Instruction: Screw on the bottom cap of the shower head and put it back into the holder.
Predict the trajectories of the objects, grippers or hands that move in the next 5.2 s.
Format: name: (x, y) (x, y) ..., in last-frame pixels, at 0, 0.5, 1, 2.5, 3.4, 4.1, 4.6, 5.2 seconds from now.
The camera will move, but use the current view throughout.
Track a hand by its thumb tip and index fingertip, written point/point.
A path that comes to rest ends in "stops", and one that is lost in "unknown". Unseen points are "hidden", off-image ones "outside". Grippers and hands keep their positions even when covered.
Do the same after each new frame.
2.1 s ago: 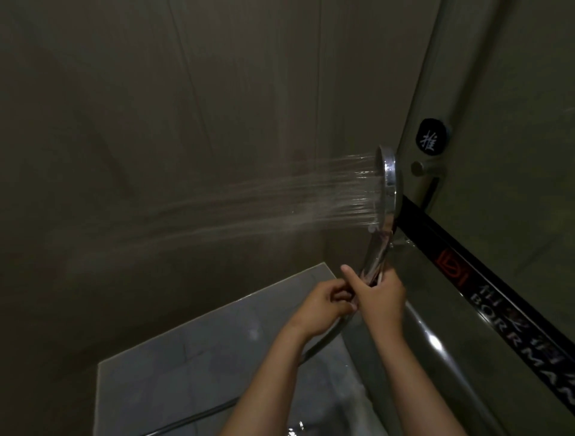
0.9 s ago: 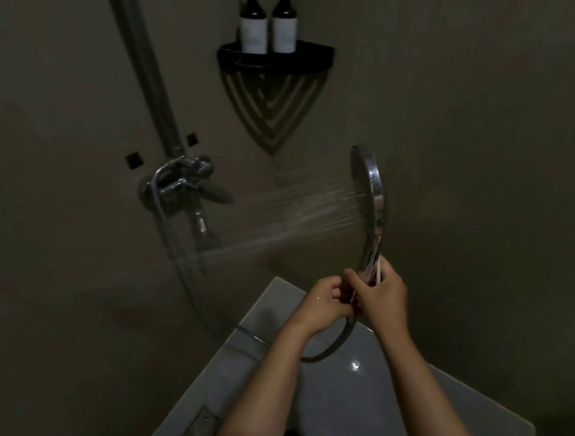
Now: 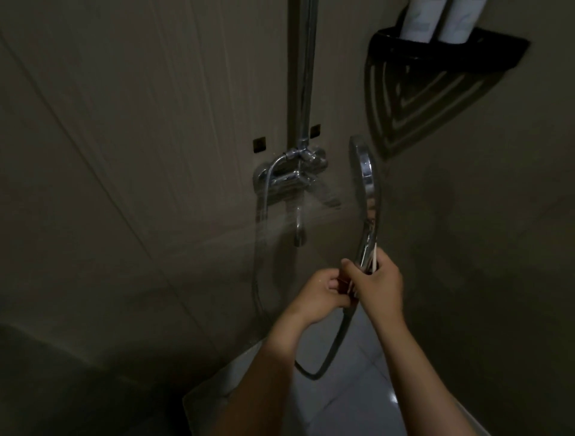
chrome handheld shower head: (368, 205) (411, 187) (436, 158) (383, 144) (380, 141) (411, 60) outside outside
white toothbrush with dark bristles: (375, 262) (408, 242) (435, 208) (398, 176) (399, 173) (423, 117) outside outside
left hand: (347, 303)/(354, 284) (369, 274)/(379, 262) (342, 203)/(343, 200) (335, 211)/(331, 205) (381, 205)/(383, 186) (405, 147)/(408, 132) (424, 49)/(427, 24) outside
right hand: (344, 261)/(356, 266) (374, 237)/(386, 244) (399, 208)/(415, 214) (373, 192)/(389, 199) (375, 189)/(379, 185) (398, 122)/(394, 115) (423, 2)/(426, 7) outside

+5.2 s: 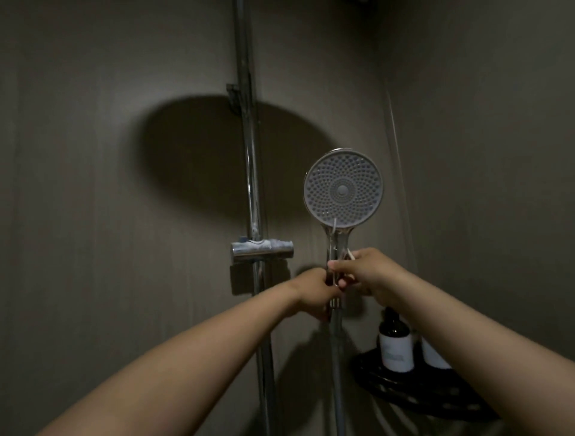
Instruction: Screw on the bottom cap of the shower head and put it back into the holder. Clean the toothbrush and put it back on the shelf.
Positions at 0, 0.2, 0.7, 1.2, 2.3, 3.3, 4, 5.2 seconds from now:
chrome handheld shower head: (341, 212) (330, 178) (317, 119) (299, 108) (290, 135) (285, 155) (281, 160) (280, 160)
white toothbrush with dark bristles: (351, 256) (341, 218) hidden hidden hidden hidden (305, 180) (404, 363)
left hand: (347, 286)/(347, 291) (337, 251)/(336, 257) (321, 188)/(324, 188) (300, 175)/(302, 172) (289, 199)/(289, 194) (289, 218)/(289, 209) (287, 211)/(283, 210) (400, 346)/(415, 359)
right hand: (326, 262)/(331, 271) (317, 228)/(326, 232) (309, 166)/(316, 172) (292, 151)/(298, 158) (282, 178)/(293, 180) (282, 196)/(293, 195) (284, 197)/(296, 199) (385, 345)/(390, 377)

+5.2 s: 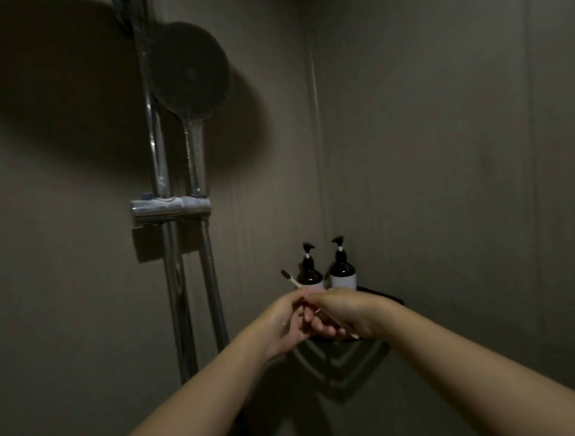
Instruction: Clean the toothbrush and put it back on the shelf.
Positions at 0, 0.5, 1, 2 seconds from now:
white toothbrush with dark bristles: (319, 304) (389, 308) (398, 303) (396, 307)
left hand: (316, 290)/(327, 300) (382, 298)/(398, 304) (403, 304)/(414, 314) (405, 297)/(426, 319)
right hand: (303, 292)/(306, 318) (403, 316)/(404, 329) (409, 306)/(418, 319) (416, 291)/(421, 325)

